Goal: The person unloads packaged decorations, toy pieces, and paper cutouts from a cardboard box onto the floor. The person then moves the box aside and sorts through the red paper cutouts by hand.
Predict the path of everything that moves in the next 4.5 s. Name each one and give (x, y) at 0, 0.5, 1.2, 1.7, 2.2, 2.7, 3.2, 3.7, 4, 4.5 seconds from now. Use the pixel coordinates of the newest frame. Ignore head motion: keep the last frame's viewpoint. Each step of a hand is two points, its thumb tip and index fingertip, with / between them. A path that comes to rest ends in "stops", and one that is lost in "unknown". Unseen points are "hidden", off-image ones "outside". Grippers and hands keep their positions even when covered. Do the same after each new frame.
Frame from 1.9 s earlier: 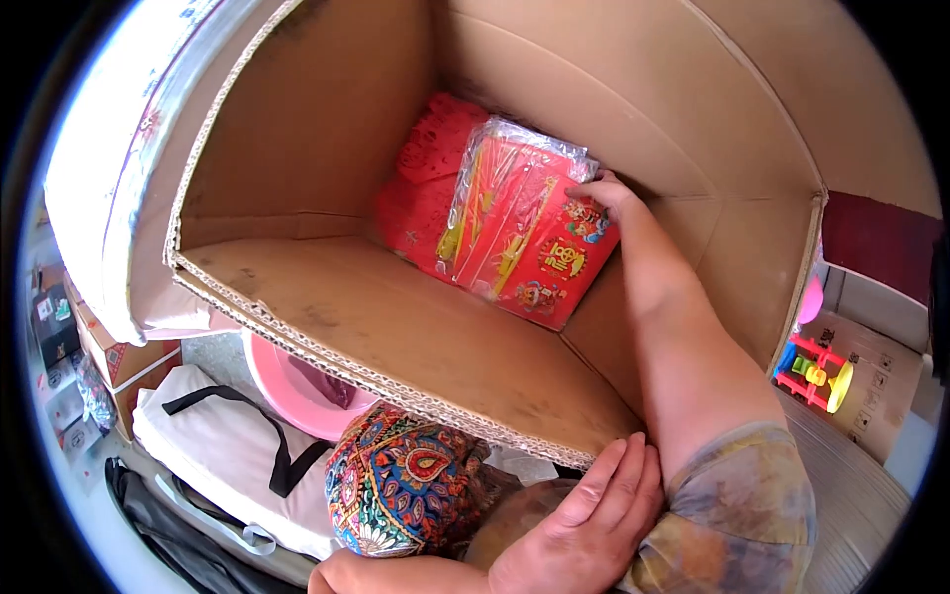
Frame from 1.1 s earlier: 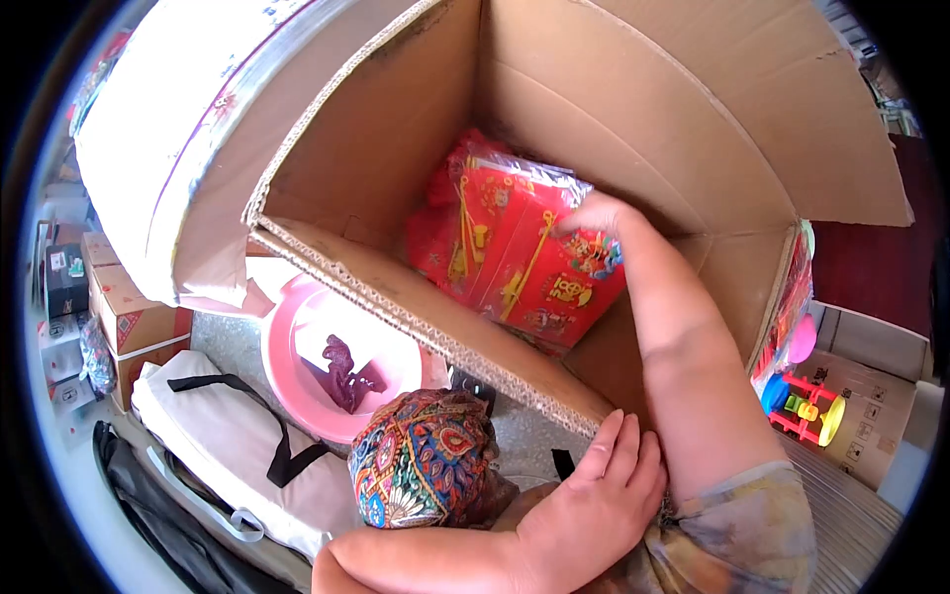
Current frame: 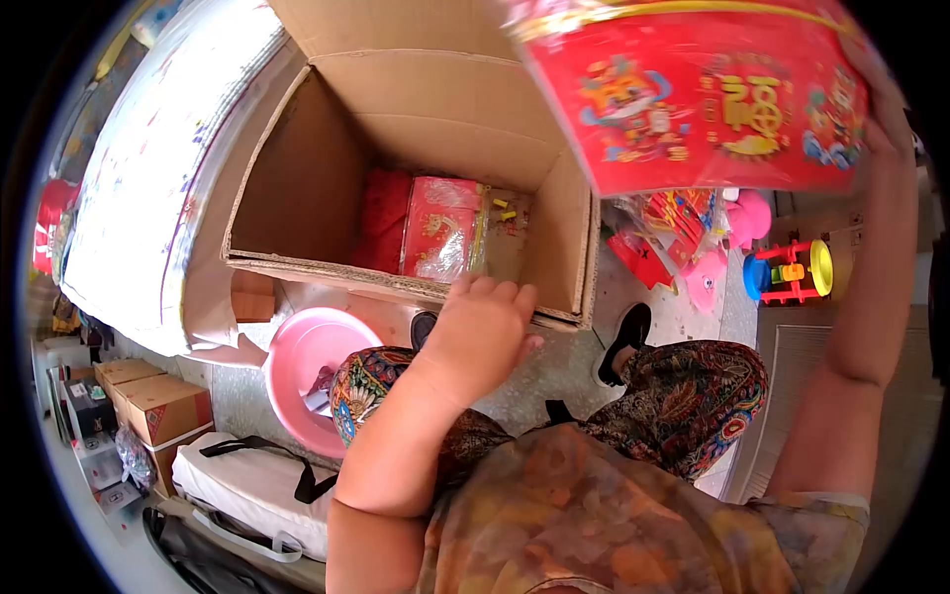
bundle of plastic-wrapped red decorations with yellow sticks: (698, 92) (772, 169) (669, 163) (661, 160) stops
plastic-wrapped red tiger decoration with tassel: (444, 229) (444, 229) (444, 229) (444, 229) (444, 229) (444, 229) (436, 239) (442, 246) (407, 204) (412, 92)
left hand: (529, 340)/(528, 295) (537, 325)/(530, 290) (539, 339)/(528, 304) (543, 340)/(539, 297) (540, 362)/(536, 301) (453, 334)/(463, 292) (445, 323)/(456, 280) (456, 322)/(468, 281) (470, 324)/(474, 279) (503, 336)/(496, 286)
right hand: (846, 53)/(820, 33) (829, 189)/(816, 184) (717, 190)/(711, 194) (730, 195)/(723, 212) (571, 54)/(567, 60) (445, 195)/(443, 184) (449, 201)/(451, 175) (453, 219)/(455, 220) (418, 176)/(422, 178) (468, 46)/(471, 59)

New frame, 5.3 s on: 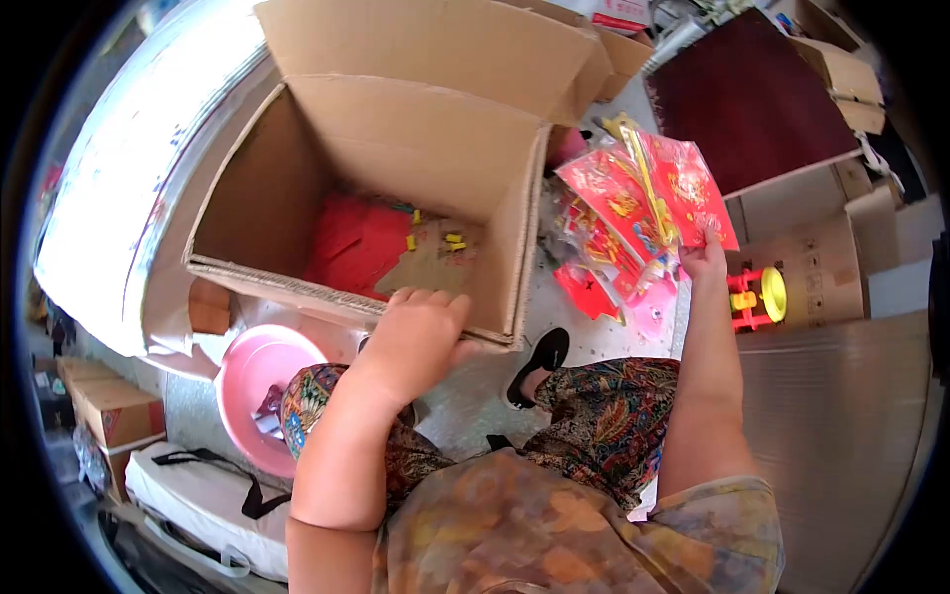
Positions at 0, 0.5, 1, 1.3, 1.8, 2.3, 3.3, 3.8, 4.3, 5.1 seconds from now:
plastic-wrapped red tiger decoration with tassel: (680, 190) (603, 184) stops
handful of small yellow plastic pieces: (451, 241) (451, 241) (451, 241) (451, 241) (445, 237) (415, 220) (423, 228) (423, 229) (240, 171) (238, 264)
left hand: (465, 345)/(460, 304) (462, 365)/(456, 323) (441, 384)/(450, 333) (391, 361)/(407, 317) (395, 333)/(404, 315) (379, 334)/(395, 299) (388, 333)/(400, 299) (378, 324)/(391, 286) (234, 244)/(271, 224) (201, 267)/(222, 224)
right hand: (710, 223)/(701, 218) (706, 220)/(704, 218) (413, 184)/(407, 190) (452, 229)/(448, 223) (442, 244)/(450, 234) (408, 249)/(410, 237) (420, 219)/(433, 223) (421, 225)/(428, 228) (248, 182)/(235, 173) (274, 133)/(264, 150)

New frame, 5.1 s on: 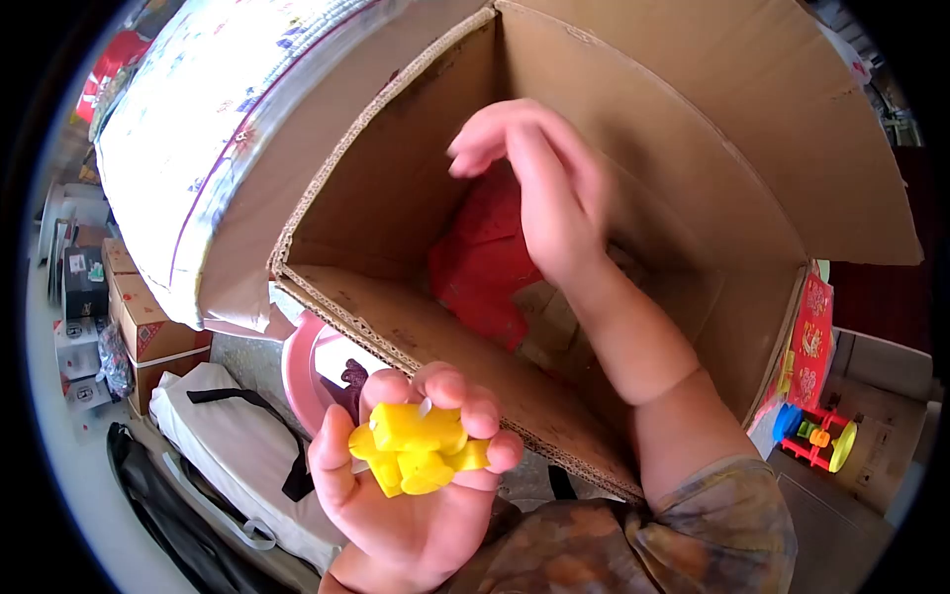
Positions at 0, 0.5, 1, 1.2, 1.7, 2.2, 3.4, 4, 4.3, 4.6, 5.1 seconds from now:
handful of small yellow plastic pieces: (414, 447) (443, 433) (460, 449) (460, 451) (470, 448) (470, 445) (435, 462) (422, 489) (435, 469) (438, 455) (446, 448)
stack of red paper cutouts: (482, 255) (495, 249) (489, 242) (486, 244) (487, 243) (482, 242) (552, 263) (541, 316) (533, 317) (536, 286) (527, 260)
left hand: (322, 418)/(380, 366) (354, 415)/(421, 369) (370, 427)/(449, 397) (372, 438)/(455, 408) (395, 432)/(483, 399) (397, 424)/(482, 407) (373, 448)/(455, 449) (343, 445)/(443, 484) (394, 475)/(472, 492) (377, 442)/(456, 447) unknown
right hand: (515, 127)/(475, 147) (558, 246)/(576, 245) (522, 215)/(521, 209) (482, 211)/(495, 212) (494, 217)/(508, 223) (516, 228)/(543, 226) (566, 232)/(563, 214) (544, 293)/(546, 278) (531, 299)/(533, 281) (537, 266)/(538, 250) (533, 246)/(543, 220)

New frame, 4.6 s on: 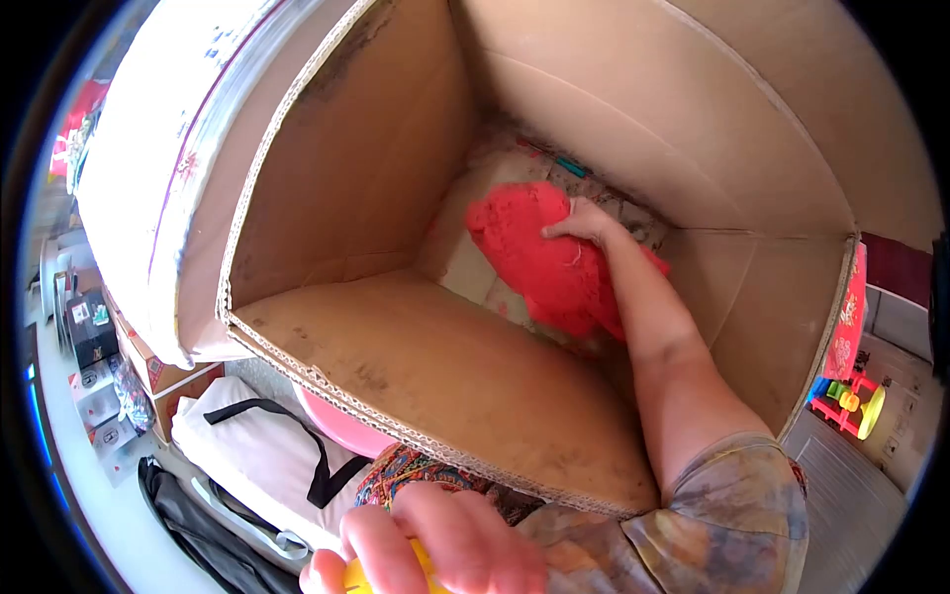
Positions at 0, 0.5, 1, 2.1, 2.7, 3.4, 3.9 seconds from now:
handful of small yellow plastic pieces: (389, 573) (391, 567) (394, 561) (397, 564) (405, 414) (377, 219) (402, 216)
stack of red paper cutouts: (545, 255) (531, 229) (529, 230) (514, 249) (531, 165) (896, 290) (780, 424)
right hand: (543, 236)/(543, 216) (536, 213)/(545, 182) (534, 210)/(549, 179) (521, 224)/(526, 205) (527, 153)/(515, 126) unknown

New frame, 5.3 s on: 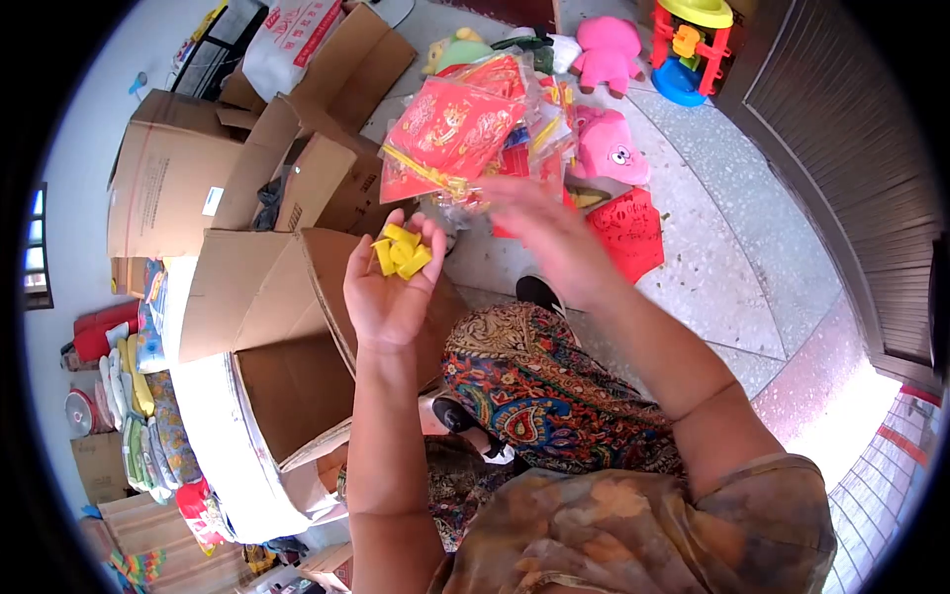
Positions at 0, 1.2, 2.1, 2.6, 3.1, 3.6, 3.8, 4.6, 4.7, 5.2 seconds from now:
handful of small yellow plastic pieces: (401, 252) (609, 229) stops
single red hexagonal paper cutout: (424, 322) (424, 322) (424, 322) (442, 314) (457, 323) (314, 368) (273, 385) (304, 393) (302, 392) (305, 379)
left hand: (364, 238)/(394, 214) (329, 413)/(344, 389) (356, 487)/(340, 461) (332, 482)/(327, 457) (333, 480)/(329, 454) (330, 473)/(318, 459) (306, 466)/(300, 458) (286, 375)/(289, 373) (281, 377)/(286, 374) (276, 391)/(281, 390)
right hand: (505, 207)/(485, 188) (616, 225)/(612, 227) (296, 343)/(301, 338) (437, 296)/(436, 285) (448, 299)/(443, 281) (310, 341)/(310, 333) (266, 344)/(268, 340) (298, 362)/(305, 353) (301, 364)/(305, 355) (302, 341)/(306, 334)

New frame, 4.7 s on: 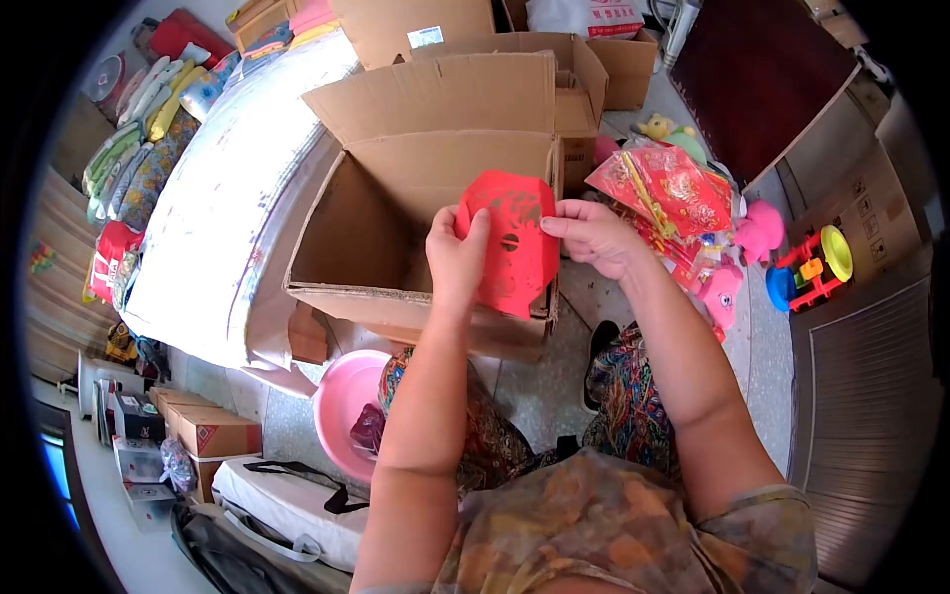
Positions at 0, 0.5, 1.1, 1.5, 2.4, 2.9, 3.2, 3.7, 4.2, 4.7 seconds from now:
single red hexagonal paper cutout: (508, 242) (515, 235) (535, 226) (538, 226) (525, 223) (748, 211) (730, 357) (696, 343) hidden hidden
left hand: (484, 210)/(479, 213) (461, 215)/(456, 219) (463, 216)/(468, 216) (467, 215)/(472, 217) (473, 217)/(483, 213) (468, 216)/(477, 206) (455, 214)/(467, 208) (454, 213)/(463, 207) (475, 267)/(473, 263) (483, 297)/(476, 288)
right hand: (545, 222)/(541, 219) (557, 209)/(559, 208) (589, 185)/(580, 188) (589, 188)/(582, 192) (591, 197)/(590, 197) (778, 234)/(773, 229) (739, 369)/(735, 370) (722, 360)/(725, 363) (698, 237)/(691, 221) (529, 218)/(560, 206)

